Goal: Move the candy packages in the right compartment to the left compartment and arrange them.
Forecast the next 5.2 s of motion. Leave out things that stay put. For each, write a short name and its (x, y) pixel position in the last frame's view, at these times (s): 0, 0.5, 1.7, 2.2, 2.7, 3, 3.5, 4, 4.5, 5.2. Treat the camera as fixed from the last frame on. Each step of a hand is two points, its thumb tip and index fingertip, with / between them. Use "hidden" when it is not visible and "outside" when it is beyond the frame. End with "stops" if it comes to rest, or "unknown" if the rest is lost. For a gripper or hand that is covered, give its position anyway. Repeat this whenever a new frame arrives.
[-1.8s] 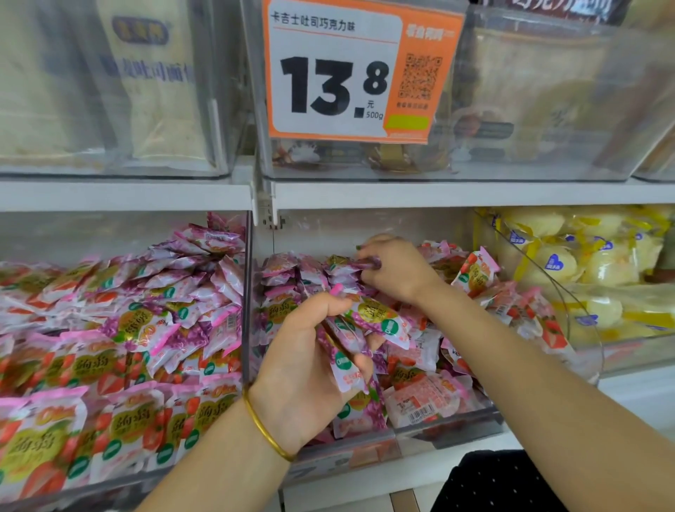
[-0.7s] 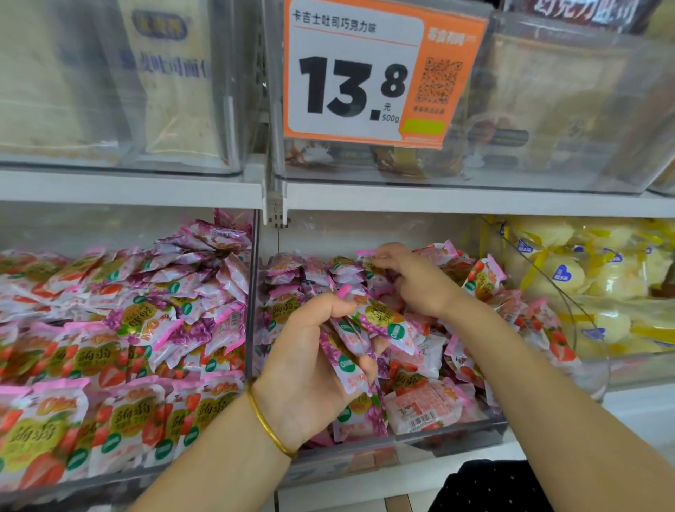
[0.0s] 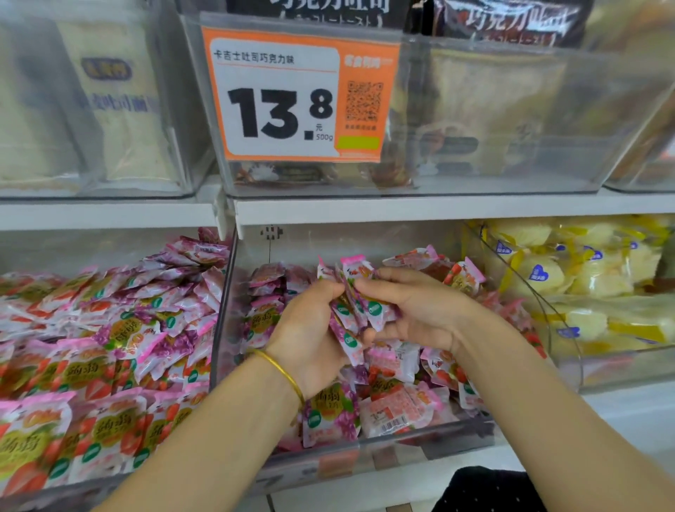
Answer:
bunch of purple grape candy packets: (356, 306) (344, 268) (352, 276) (365, 286) hidden hidden hidden hidden hidden hidden
bunch of red strawberry candy packets: hidden hidden hidden hidden hidden hidden (395, 256) (391, 290) (398, 311) (379, 298)
left hand: (348, 286)/(381, 283) (344, 239)/(331, 246) (331, 282)/(341, 247) (362, 296)/(366, 257) (395, 261)/(397, 250) (394, 257)/(393, 253) (389, 249)/(394, 244) (390, 290)/(401, 280) (399, 312)/(401, 298) (379, 294)/(385, 283)
right hand: (348, 284)/(346, 287) (345, 246)/(357, 245) (384, 251)/(374, 252) (420, 284)/(407, 266) (446, 286)/(426, 276) (450, 289)/(429, 267) (452, 307)/(444, 279) (448, 305)/(450, 262) (473, 289)/(459, 241) (430, 324)/(412, 301)

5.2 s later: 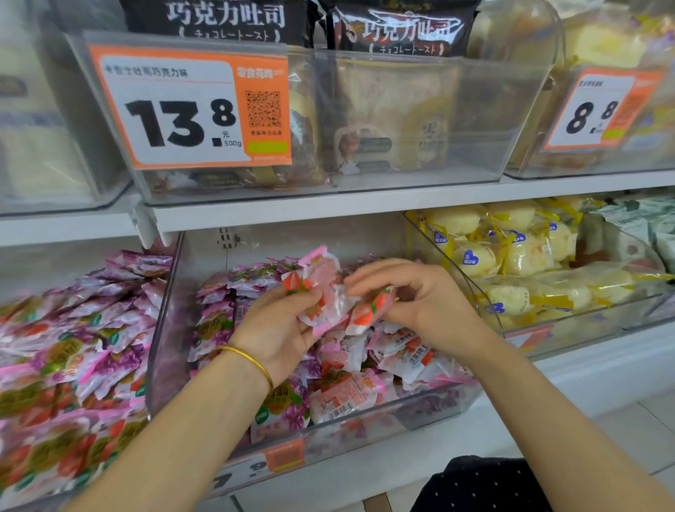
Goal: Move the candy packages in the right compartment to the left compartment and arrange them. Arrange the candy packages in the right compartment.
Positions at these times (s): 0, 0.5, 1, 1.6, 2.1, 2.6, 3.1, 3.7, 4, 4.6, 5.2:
bunch of red strawberry candy packets: (322, 292) (313, 295) (322, 298) (300, 286) (330, 295) (321, 292) (349, 292) (320, 296) (320, 296) (222, 330) (35, 378)
left hand: (322, 289)/(330, 279) (310, 296)/(311, 281) (321, 301)/(327, 285) (311, 294)/(302, 277) (327, 284)/(329, 274) (318, 290)/(318, 277) (361, 305)/(355, 274) (330, 308)/(311, 285) (329, 307)/(309, 283) (209, 362)/(203, 314) outside/(3, 365)
right hand: (369, 313)/(348, 292) (356, 286)/(363, 286) (337, 299)/(349, 291) (366, 263)/(385, 269) (353, 277)/(357, 286) (365, 290)/(367, 276) (368, 277)/(375, 279) (384, 335)/(389, 291) (391, 306)/(392, 301) (291, 274)/(275, 300) (31, 374)/(86, 297)

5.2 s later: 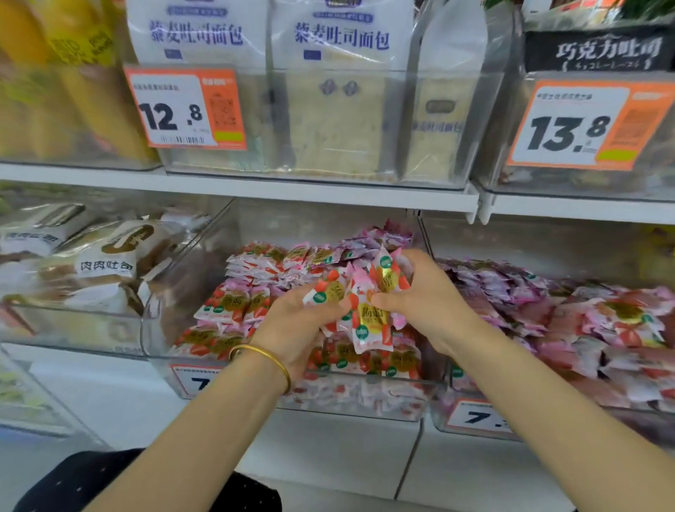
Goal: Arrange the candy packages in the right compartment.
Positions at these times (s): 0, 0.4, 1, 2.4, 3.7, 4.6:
bunch of red strawberry candy packets: (364, 298) (355, 302) (361, 288) (307, 282) (320, 260) hidden
left hand: (355, 302)/(349, 283) (353, 324)/(346, 307) (338, 290)/(343, 288) (268, 285)/(276, 280) (303, 267)/(310, 261) (286, 230)/(341, 257)
right hand: (365, 294)/(385, 252) (404, 330)/(382, 277) (355, 298)/(357, 263) (315, 263)/(315, 255) (347, 273)/(338, 245) (361, 259)/(344, 231)

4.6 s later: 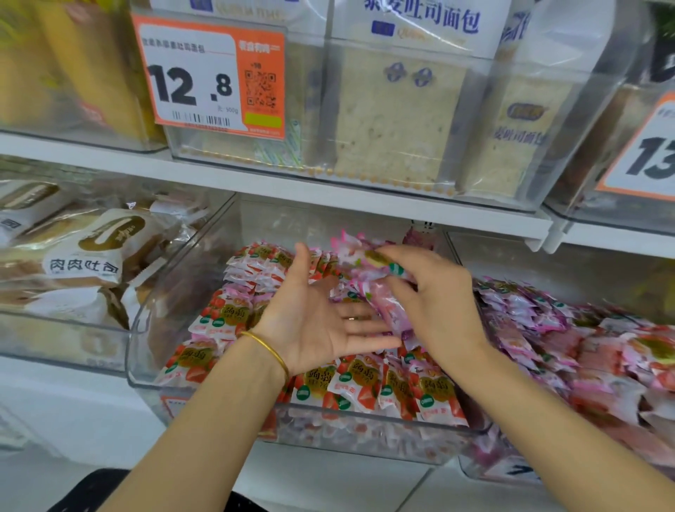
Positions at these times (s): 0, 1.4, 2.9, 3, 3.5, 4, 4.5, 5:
bunch of purple grape candy packets: (374, 280) (393, 312) (593, 314) (589, 311) (577, 313) (547, 307) stops
left hand: (311, 239)/(367, 273) (402, 294)/(415, 282) (610, 300)/(602, 292) (606, 299)/(588, 291) (596, 300)/(573, 287) (555, 289)/(540, 280) (557, 293)/(550, 283) (555, 293)/(546, 283)
right hand: (392, 278)/(375, 244) (396, 340)/(403, 276) (636, 340)/(634, 316) (634, 339)/(637, 319) (648, 322)/(628, 313) (639, 296)/(641, 292) (611, 289)/(612, 285) (617, 333)/(627, 324)

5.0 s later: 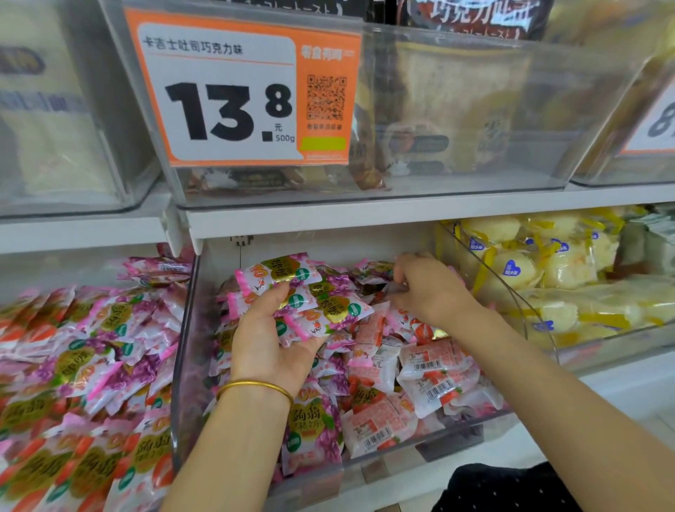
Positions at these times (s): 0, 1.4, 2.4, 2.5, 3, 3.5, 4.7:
bunch of purple grape candy packets: (301, 299) (295, 295) (344, 307) (344, 306) (341, 312) (348, 326) (353, 336)
left hand: (297, 279)/(296, 267) (289, 277)/(288, 267) (351, 302)/(354, 285) (356, 314)/(361, 291) (351, 314)/(353, 293) (348, 313)/(316, 281) (353, 322)/(355, 299)
right hand: (391, 294)/(399, 282) (371, 300)/(385, 297) (335, 271)/(348, 276) (340, 270)/(348, 277) (325, 286)/(336, 276) (380, 230)/(390, 228) (322, 288)/(307, 264)

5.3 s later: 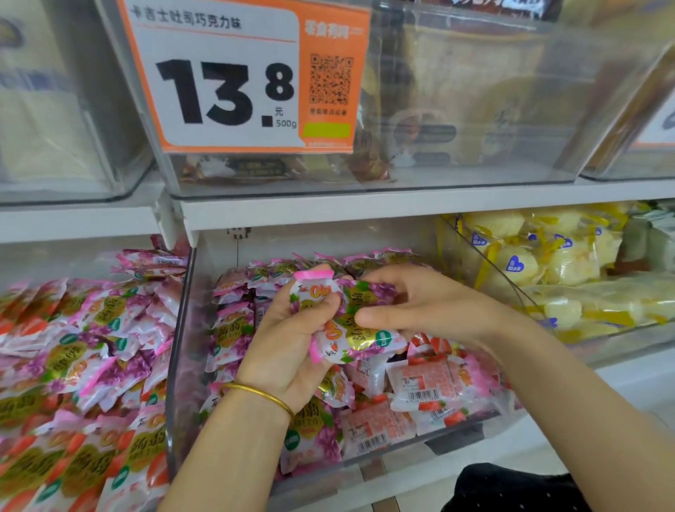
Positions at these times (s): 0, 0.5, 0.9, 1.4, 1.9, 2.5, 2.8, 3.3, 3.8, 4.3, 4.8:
bunch of purple grape candy packets: (348, 317) (333, 311) (307, 300) (310, 298) (328, 296) (371, 248) (371, 264) (373, 263) hidden hidden hidden
bunch of red and pink candy packets: hidden hidden hidden hidden hidden hidden hidden (406, 282) (426, 269) (343, 271) (290, 278)
left hand: (345, 296)/(344, 264) (314, 281)/(307, 260) (311, 278)/(294, 257) (316, 278)/(289, 261) (324, 274)/(307, 248) (351, 227)/(344, 230) (343, 246)/(342, 246) (352, 302)/(375, 289) (355, 283)/(373, 261) (353, 276)/(336, 233) (311, 276)/(298, 268)
right hand: (352, 310)/(342, 286) (368, 309)/(380, 295) (411, 265)/(419, 251) (400, 239)/(414, 236) (360, 258)/(358, 274) (391, 231)/(396, 236) (404, 242)/(396, 237) (417, 288)/(425, 266) (434, 254)/(438, 244) (367, 251)/(366, 255) (342, 343)/(372, 306)

